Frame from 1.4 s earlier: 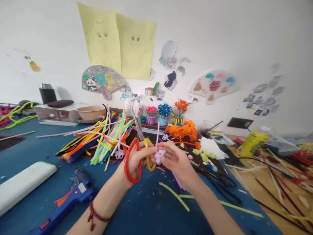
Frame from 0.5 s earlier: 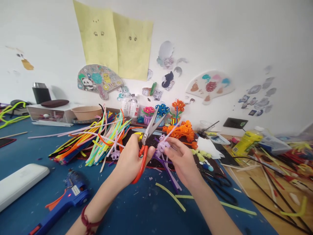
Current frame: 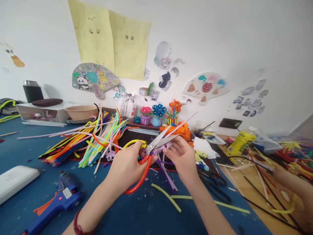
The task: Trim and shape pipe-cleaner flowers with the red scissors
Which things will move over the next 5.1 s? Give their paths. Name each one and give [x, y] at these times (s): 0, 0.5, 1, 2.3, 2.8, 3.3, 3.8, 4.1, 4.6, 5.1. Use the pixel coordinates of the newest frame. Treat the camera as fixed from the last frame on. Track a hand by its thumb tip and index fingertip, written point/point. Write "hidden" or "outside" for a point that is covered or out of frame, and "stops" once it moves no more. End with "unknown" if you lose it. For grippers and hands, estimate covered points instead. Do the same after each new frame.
red and yellow scissors: [149, 149] [150, 151] [151, 151] [151, 155] stops
lilac pipe-cleaner flower: [165, 147] [163, 149] [164, 148] [166, 154] stops
left hand: [152, 156]/[144, 154] [152, 157]/[144, 154] [153, 158]/[143, 158] [154, 166]/[142, 165] [154, 166]/[140, 165] [154, 166]/[139, 165] [155, 166]/[139, 166] [155, 168]/[140, 166] [156, 168]/[140, 167] [155, 164]/[140, 166]
right hand: [163, 148]/[167, 139] [160, 151]/[164, 144] [161, 150]/[166, 144] [187, 135]/[183, 140] [187, 135]/[184, 140] [189, 134]/[187, 141] [190, 133]/[189, 144] stops

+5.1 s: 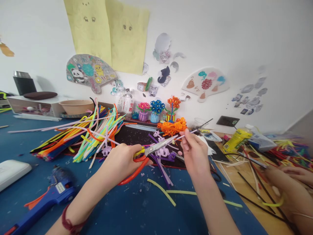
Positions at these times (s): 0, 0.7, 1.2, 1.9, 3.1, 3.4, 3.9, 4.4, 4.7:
red and yellow scissors: [149, 151] [145, 142] [150, 147] [152, 152] [153, 152] [153, 152] [154, 153] [153, 152] [153, 149]
left hand: [151, 160]/[136, 162] [144, 150]/[136, 142] [151, 157]/[143, 151] [155, 164]/[141, 162] [155, 165]/[142, 163] [155, 166]/[141, 163] [156, 166]/[141, 164] [155, 164]/[140, 163] [153, 159]/[142, 162]

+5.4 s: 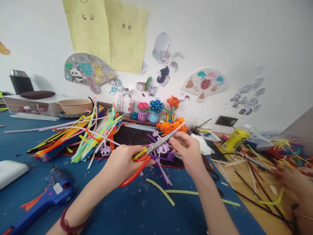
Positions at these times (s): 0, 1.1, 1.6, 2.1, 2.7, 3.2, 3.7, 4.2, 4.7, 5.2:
lilac pipe-cleaner flower: [162, 148] [159, 150] [160, 151] [157, 153] [157, 152] [157, 157] [156, 158] [154, 159] [152, 156] [154, 156]
right hand: [169, 138]/[170, 139] [167, 142]/[166, 142] [167, 142]/[167, 142] [164, 145]/[163, 144] [168, 139]/[167, 142] [167, 140]/[168, 144] [167, 142]/[167, 145] [164, 145]/[163, 146] [166, 143]/[164, 144] [168, 142]/[167, 143]

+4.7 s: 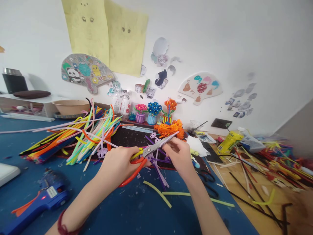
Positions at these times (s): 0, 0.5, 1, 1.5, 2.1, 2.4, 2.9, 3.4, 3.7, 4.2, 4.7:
lilac pipe-cleaner flower: [149, 158] [152, 158] [151, 161] [154, 163] [149, 165] [150, 166] [152, 166] [151, 169] stops
left hand: [147, 159]/[137, 161] [149, 163]/[136, 164] [149, 162]/[135, 164] [149, 164]/[136, 164] [151, 165]/[137, 165] [150, 163]/[137, 163] [148, 164]/[137, 162] [147, 161]/[137, 163] [148, 161]/[136, 165] [147, 162]/[133, 165] [147, 163]/[130, 164]
right hand: [163, 145]/[162, 146] [166, 144]/[164, 145] [166, 143]/[164, 150] [165, 144]/[164, 151] [160, 146]/[158, 153] [161, 146]/[158, 152] [161, 146]/[158, 151] [159, 147]/[160, 155] stops

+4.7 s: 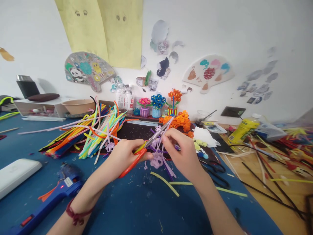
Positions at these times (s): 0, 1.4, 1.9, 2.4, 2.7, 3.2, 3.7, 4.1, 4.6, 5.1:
red and yellow scissors: [147, 144] [132, 131] [128, 127] [110, 125] [104, 125] [121, 128] [122, 128] [135, 132] [138, 134] [124, 129]
lilac pipe-cleaner flower: [156, 160] [164, 153] [156, 171] [144, 163] [145, 155] [146, 154] [153, 144] [147, 155] [146, 159] [144, 156]
left hand: [151, 154]/[135, 156] [129, 137]/[125, 134] [148, 141]/[141, 140] [134, 133]/[125, 135] [129, 130]/[120, 132] [145, 139]/[139, 139] [146, 141]/[138, 139] [151, 147]/[143, 142] [152, 151]/[144, 143] [145, 140]/[136, 138]
right hand: [164, 138]/[165, 146] [176, 129]/[173, 137] [149, 149]/[151, 157] [144, 163]/[144, 164] [146, 156]/[145, 154] [145, 155]/[142, 143] [150, 150]/[148, 139] [145, 164]/[137, 155] [144, 169]/[134, 162] [149, 154]/[138, 150]

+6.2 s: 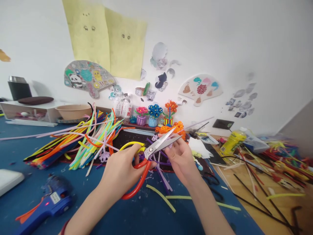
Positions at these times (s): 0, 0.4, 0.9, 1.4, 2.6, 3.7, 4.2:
left hand: [147, 162]/[140, 159] [149, 163]/[142, 160] [150, 162]/[138, 166] [148, 161]/[141, 159] [149, 164]/[137, 167] [153, 162]/[144, 164] [150, 163]/[138, 168]

